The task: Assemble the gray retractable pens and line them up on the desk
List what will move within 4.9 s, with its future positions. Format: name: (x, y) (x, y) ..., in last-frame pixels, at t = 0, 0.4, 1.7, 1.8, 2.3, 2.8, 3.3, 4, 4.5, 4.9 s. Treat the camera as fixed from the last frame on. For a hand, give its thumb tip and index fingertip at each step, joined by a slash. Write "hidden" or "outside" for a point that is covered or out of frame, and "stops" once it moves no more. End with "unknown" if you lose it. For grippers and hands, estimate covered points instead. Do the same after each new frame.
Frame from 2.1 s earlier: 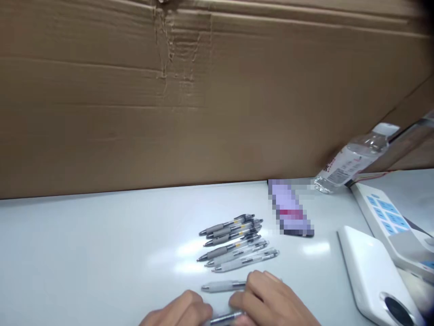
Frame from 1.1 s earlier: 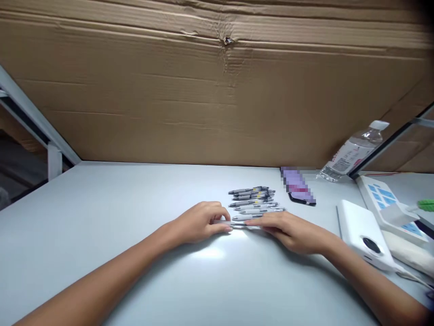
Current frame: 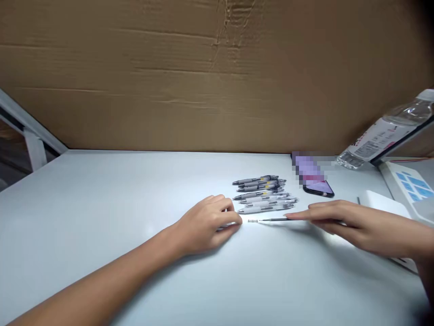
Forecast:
light gray retractable pen with clear barrel: (305, 217) (294, 228) (294, 225) (293, 225) (291, 219) (275, 217) (281, 209) (267, 228) stops
light gray pen grip section: hidden (229, 223) hidden hidden (222, 231) (223, 217) (238, 221) (239, 229) (233, 228) (228, 230)
black pen ink refill: (273, 220) (262, 226) (263, 237) stops
black and white pen click plunger: hidden hidden (270, 226) (253, 227) stops
left hand: (236, 224)/(238, 230) (244, 241)/(242, 221) (244, 235)/(243, 240) (243, 235)/(244, 240) (236, 249)/(236, 226) (224, 220)/(224, 218) (240, 229)/(246, 219) (251, 230)/(253, 223) (250, 221)/(254, 222) (247, 222)/(258, 221)
right hand: (312, 225)/(288, 219) (295, 237)/(271, 223) (281, 224)/(276, 229) (281, 225)/(276, 229) (285, 221)/(277, 219) (270, 223)/(274, 221) (279, 212)/(283, 216) (277, 229)/(268, 235) (263, 240)/(252, 221) (257, 241)/(248, 228)

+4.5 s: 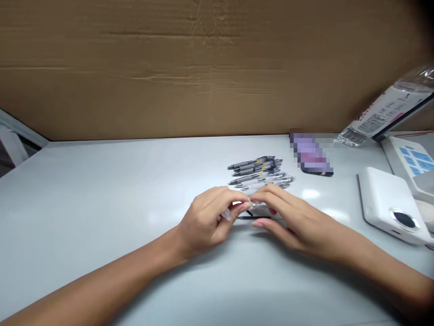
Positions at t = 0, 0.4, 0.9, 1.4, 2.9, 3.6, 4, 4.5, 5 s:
light gray retractable pen with clear barrel: (266, 209) (263, 210) (267, 207) (269, 204) (279, 207) (280, 213) (276, 203) (267, 211) (266, 218)
light gray pen grip section: (227, 214) (221, 216) (229, 221) (236, 210) (228, 207) (234, 219) (212, 199) (198, 185) (217, 203)
black pen ink refill: (252, 217) (252, 217) (252, 217) (252, 217) (252, 217) (256, 219) (248, 198) (232, 180) (244, 194)
left hand: (244, 206)/(249, 207) (241, 207)/(252, 206) (241, 206)/(259, 192) (240, 207)/(246, 208) (243, 211)/(241, 206) (246, 214)/(236, 215) (249, 205)/(249, 194) (227, 172)/(225, 185) (250, 196)/(252, 204)
right hand: (259, 223)/(248, 205) (253, 225)/(244, 212) (252, 212)/(249, 214) (268, 210)/(254, 205) (268, 225)/(263, 215) (273, 219)/(275, 223) (256, 210)/(263, 214) (261, 239)/(243, 207) (261, 246)/(247, 225)

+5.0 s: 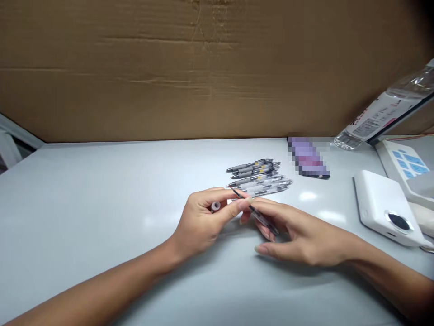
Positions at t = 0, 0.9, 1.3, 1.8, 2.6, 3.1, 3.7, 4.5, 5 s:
light gray retractable pen with clear barrel: (264, 222) (288, 196) (284, 203) (281, 203) (277, 208) (274, 208) (274, 209) (253, 221) (248, 224)
light gray pen grip section: (216, 206) (236, 211) (233, 217) (229, 217) (224, 222) (231, 206) (240, 213) hidden hidden
black pen ink refill: (243, 198) (263, 197) (262, 204) (257, 203) (254, 208) (250, 208) (252, 210) hidden hidden
left hand: (248, 200)/(251, 208) (233, 206)/(240, 206) (222, 207)/(240, 211) (226, 206)/(241, 211) (228, 206)/(242, 213) (250, 230)/(236, 205) (237, 213)/(243, 206) (248, 228)/(257, 197) (248, 234)/(260, 194)
right hand: (259, 250)/(246, 229) (277, 201)/(284, 210) (274, 204)/(286, 214) (269, 204)/(284, 214) (261, 210)/(274, 222) (260, 211)/(273, 223) (265, 211)/(269, 221) (267, 225)/(262, 235) (262, 227)/(258, 232)

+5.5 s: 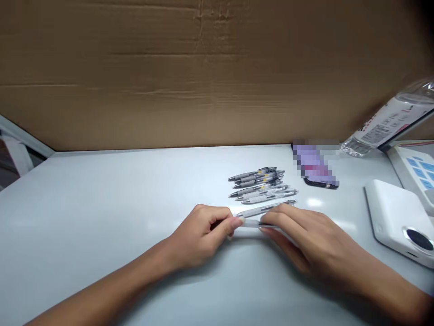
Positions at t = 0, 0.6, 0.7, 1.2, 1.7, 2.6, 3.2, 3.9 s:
light gray retractable pen with clear barrel: (256, 224) (252, 221) (251, 220) (250, 225) (243, 234) (251, 223) (255, 226) (257, 238)
left hand: (240, 219)/(226, 242) (235, 201)/(221, 238) (234, 198)/(219, 235) (236, 214)/(229, 242) (241, 229)/(240, 228) (246, 235)/(248, 236) (245, 229)/(235, 245) (248, 249)/(233, 243)
right hand: (270, 232)/(261, 226) (282, 225)/(259, 219) (282, 225)/(257, 216) (274, 228)/(258, 220) (270, 218)/(261, 229) (265, 229)/(272, 239) (267, 235)/(275, 236) (267, 250)/(276, 245)

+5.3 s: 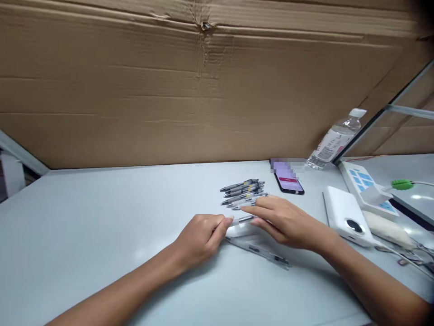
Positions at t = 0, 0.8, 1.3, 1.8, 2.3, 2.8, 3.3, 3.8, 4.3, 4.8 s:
light gray retractable pen with clear barrel: (243, 219) (247, 221) (251, 215) (273, 215) (275, 216) (275, 213) (271, 210) (268, 216) (265, 217) (272, 212)
light gray pen grip section: hidden hidden (225, 217) (214, 212) (223, 215) (228, 221) (233, 226) stops
black pen ink refill: hidden hidden hidden (248, 223) (246, 225) (250, 220) (246, 215) (242, 221) (243, 219) (238, 220)
left hand: (228, 219)/(216, 239) (230, 216)/(213, 241) (224, 208)/(210, 235) (222, 209)/(210, 227) (230, 218)/(231, 220) (241, 228)/(241, 227) (232, 219)/(233, 221) (224, 217)/(226, 214) (229, 222)/(230, 223) (222, 222)/(225, 216)
right hand: (251, 221)/(242, 212) (255, 230)/(254, 225) (260, 225)/(244, 220) (265, 225)/(254, 222) (269, 227)/(254, 223) (271, 223)/(256, 219) (266, 221)/(251, 213) (261, 224)/(245, 218) (252, 224)/(239, 214) (261, 221)/(260, 219)

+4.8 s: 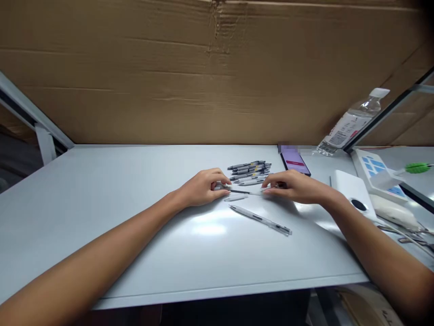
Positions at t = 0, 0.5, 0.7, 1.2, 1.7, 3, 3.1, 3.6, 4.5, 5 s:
light gray retractable pen with clear barrel: (277, 188) (269, 186) (269, 186) (266, 184) (269, 181) (269, 182) (266, 184) (258, 187) (268, 178) (266, 182)
black pen ink refill: (244, 192) (242, 190) (243, 186) (241, 181) hidden hidden hidden hidden (246, 176) hidden
black and white pen click plunger: hidden hidden hidden (240, 185) hidden (239, 185) (240, 186) (246, 185) (251, 171) hidden
left hand: (229, 193)/(231, 188) (226, 188)/(228, 191) (226, 186)/(228, 189) (224, 185)/(233, 182) (246, 188)/(241, 190) (237, 185)/(234, 188) (237, 187)/(233, 190) (238, 182)/(236, 187) (243, 169)/(247, 175) (253, 174)/(251, 167)
right hand: (266, 193)/(265, 194) (263, 188)/(267, 191) (269, 188)/(265, 190) (270, 186)/(263, 187) (267, 183)/(261, 185) (265, 186)/(259, 184) (263, 188)/(256, 186) (256, 190)/(250, 189) (262, 181)/(255, 178) (257, 185)/(252, 183)

